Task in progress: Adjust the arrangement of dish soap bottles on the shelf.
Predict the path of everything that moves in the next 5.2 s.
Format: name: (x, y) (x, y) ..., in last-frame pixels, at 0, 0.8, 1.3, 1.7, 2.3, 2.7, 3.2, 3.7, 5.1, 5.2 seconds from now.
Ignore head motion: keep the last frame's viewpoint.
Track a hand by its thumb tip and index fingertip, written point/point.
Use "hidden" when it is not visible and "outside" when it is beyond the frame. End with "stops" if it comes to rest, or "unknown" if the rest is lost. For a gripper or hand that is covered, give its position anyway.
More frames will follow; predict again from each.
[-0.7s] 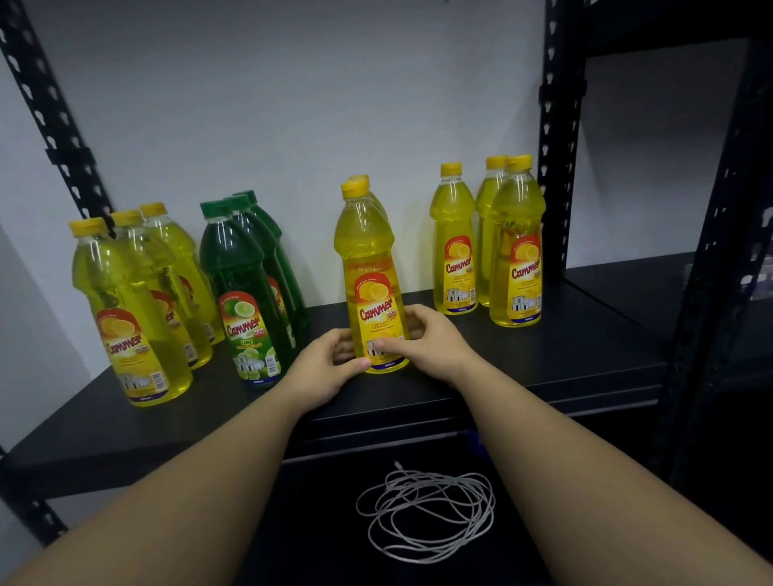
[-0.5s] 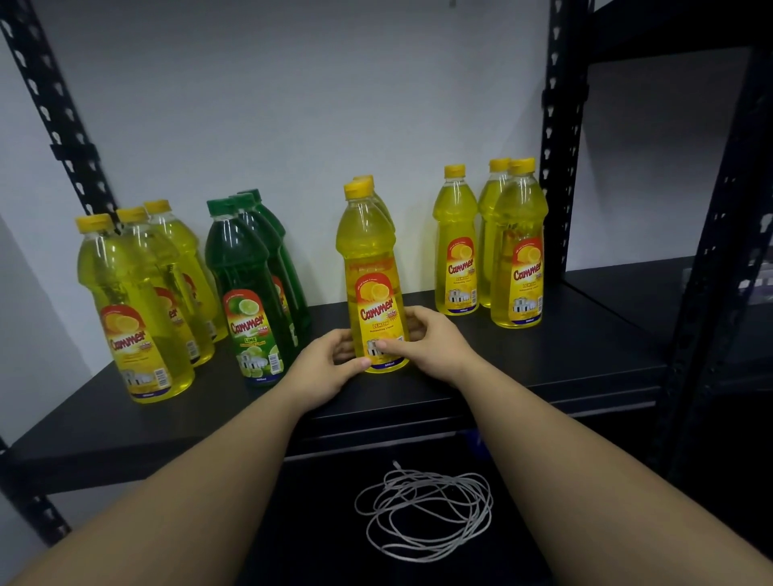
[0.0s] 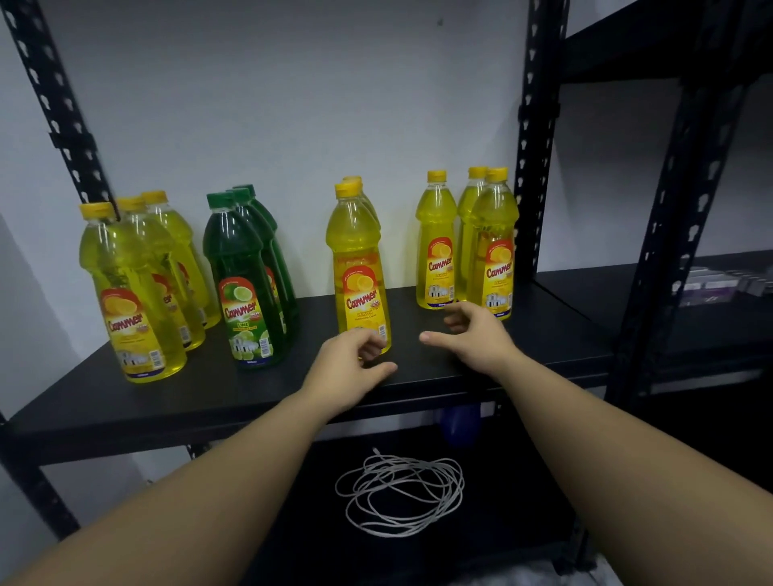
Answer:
yellow dish soap bottle: (494, 246) (493, 244) (494, 244) (494, 244) (496, 243) (496, 243) (496, 243) (466, 249) (453, 247) (453, 247)
yellow dish soap bottle: (467, 237) (467, 237) (467, 237) (467, 237) (467, 237) (467, 237) (467, 237) (467, 237) (498, 233) (499, 234)
left hand: (396, 368)/(386, 349) (451, 296)/(414, 283) (450, 290)/(416, 281) (460, 287)/(429, 276) (449, 286)/(420, 278) (454, 286)/(421, 277) (450, 294)/(422, 281) (443, 327)/(418, 303) (451, 324)/(426, 306) (450, 324)/(426, 308)
right hand: (419, 335)/(444, 308) (471, 306)/(507, 284) (476, 306)/(507, 289) (472, 304)/(507, 291) (477, 304)/(509, 291) (477, 304)/(510, 291) (477, 304)/(509, 293) (447, 307)/(486, 289) (473, 282)/(505, 271) (472, 281)/(502, 270)

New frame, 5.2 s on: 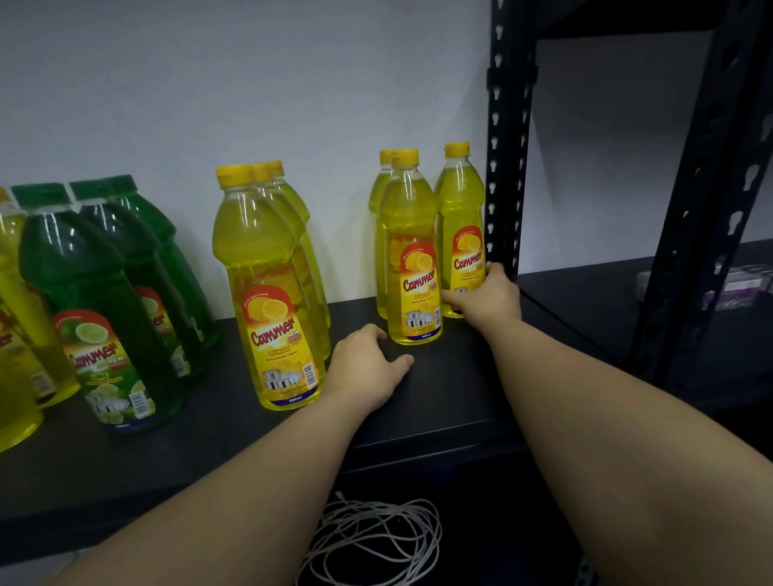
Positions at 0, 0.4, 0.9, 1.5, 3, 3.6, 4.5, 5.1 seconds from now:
yellow dish soap bottle: (411, 249) (411, 249) (411, 249) (408, 251) (407, 251) (402, 252) (390, 254) (390, 254)
yellow dish soap bottle: (461, 232) (472, 238) (449, 261) (426, 260) (420, 264) (409, 264) (393, 271) (394, 272)
left hand: (408, 351)/(379, 329) (410, 353)/(383, 331) (410, 355)/(385, 333) (411, 328)/(378, 309) (413, 324)/(385, 303) (407, 328)/(381, 303) (410, 346)/(394, 320) (413, 348)/(397, 323)
right hand: (437, 292)/(475, 276) (450, 301)/(488, 286) (432, 336)/(480, 304) (419, 343)/(470, 302) (420, 342)/(471, 305) (414, 353)/(463, 306) (411, 364)/(453, 317) (415, 367)/(455, 322)

